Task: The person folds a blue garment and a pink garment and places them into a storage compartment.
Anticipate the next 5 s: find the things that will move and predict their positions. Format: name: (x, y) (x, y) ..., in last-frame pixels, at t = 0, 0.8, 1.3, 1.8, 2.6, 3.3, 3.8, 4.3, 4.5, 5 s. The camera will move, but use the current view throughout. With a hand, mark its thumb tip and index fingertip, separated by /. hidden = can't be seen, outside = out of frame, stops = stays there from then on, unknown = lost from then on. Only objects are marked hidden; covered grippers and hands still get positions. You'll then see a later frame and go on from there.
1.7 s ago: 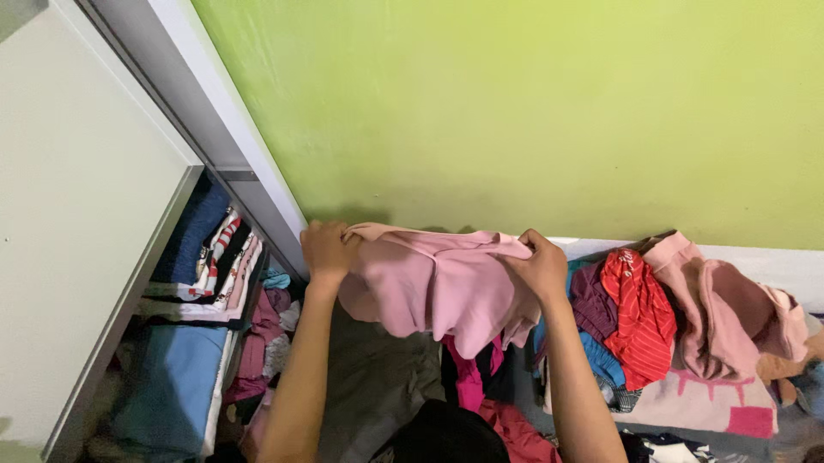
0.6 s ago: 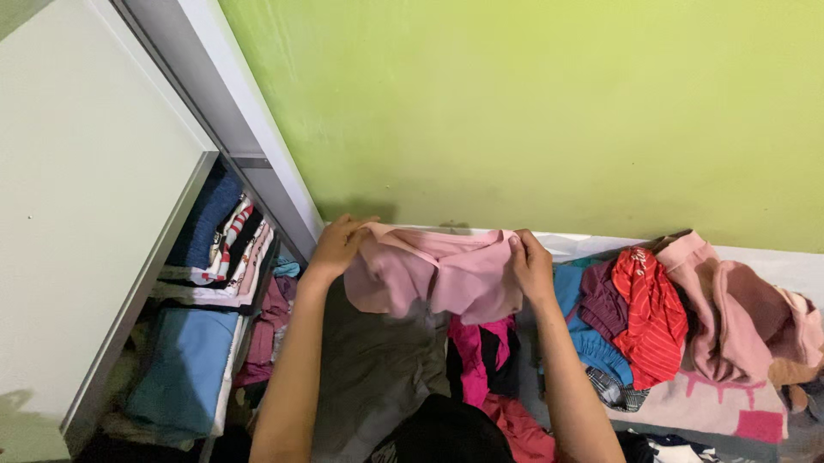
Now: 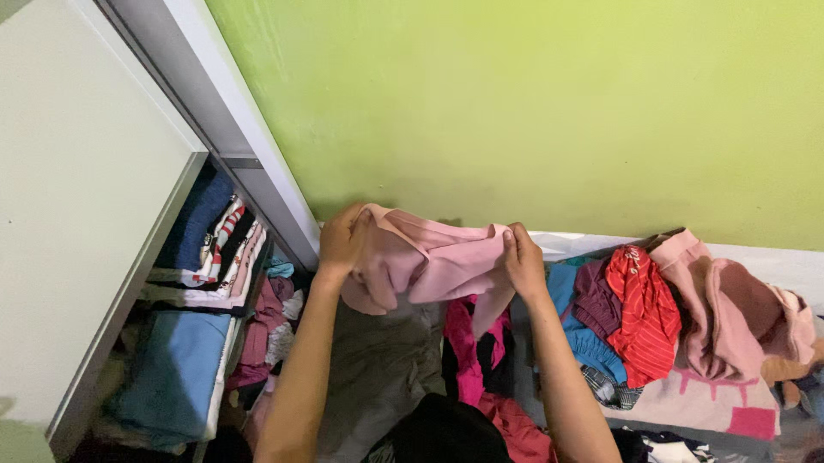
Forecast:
pink long-sleeve top: (431, 261) (433, 267) (427, 263) (434, 257) (469, 258) (529, 278) (548, 290) (540, 287) (522, 287) (476, 275)
left hand: (366, 211)/(368, 209) (346, 249)/(343, 237) (345, 245)/(337, 245) (355, 221)/(345, 219) (425, 202)/(417, 208) (503, 228)/(505, 218) (550, 244)/(555, 237) (534, 243)/(544, 241) (520, 245)/(530, 244) (445, 252)/(454, 248)
right hand: (508, 232)/(506, 237) (512, 233)/(513, 234) (514, 237)/(514, 242) (520, 239)/(518, 247) (558, 247)/(554, 253) (591, 278)/(584, 283) (590, 294)/(582, 300) (562, 298)/(553, 302) (546, 297)/(538, 302) (489, 304)/(484, 308)

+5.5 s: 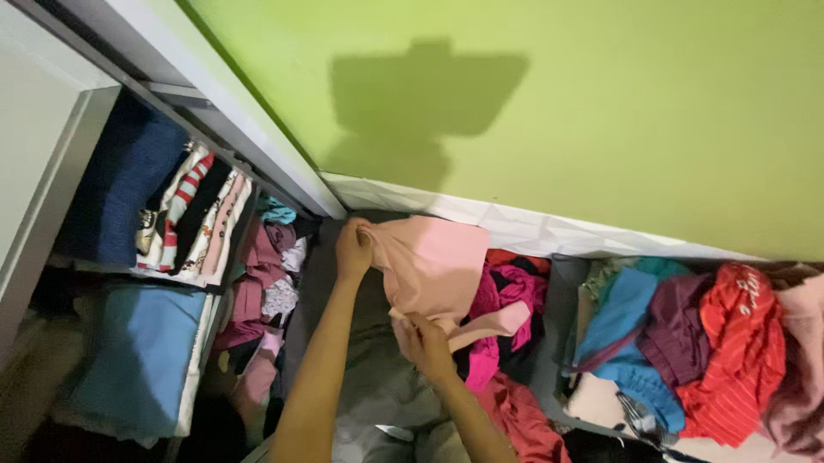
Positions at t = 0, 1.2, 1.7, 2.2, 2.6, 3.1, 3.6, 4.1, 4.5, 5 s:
pink long-sleeve top: (431, 270) (412, 284) (411, 290) (410, 291) (411, 293) (411, 293) (412, 293) (414, 295) (410, 295) (404, 293)
left hand: (364, 230)/(368, 225) (362, 335)/(354, 325) (356, 335)/(353, 322) (356, 332)/(349, 328) (386, 333)/(367, 315) (397, 332)/(393, 322) (385, 327)/(381, 324) (361, 331)/(349, 331) (343, 333)/(345, 336) (346, 331)/(342, 332)
right hand: (407, 321)/(404, 319) (408, 357)/(413, 328) (405, 363)/(406, 354) (433, 348)/(430, 347) (438, 337)/(436, 336) (452, 340)/(462, 331) (463, 343)/(465, 346) (461, 344)/(474, 342) (458, 342)/(471, 333) (471, 348)/(471, 342)

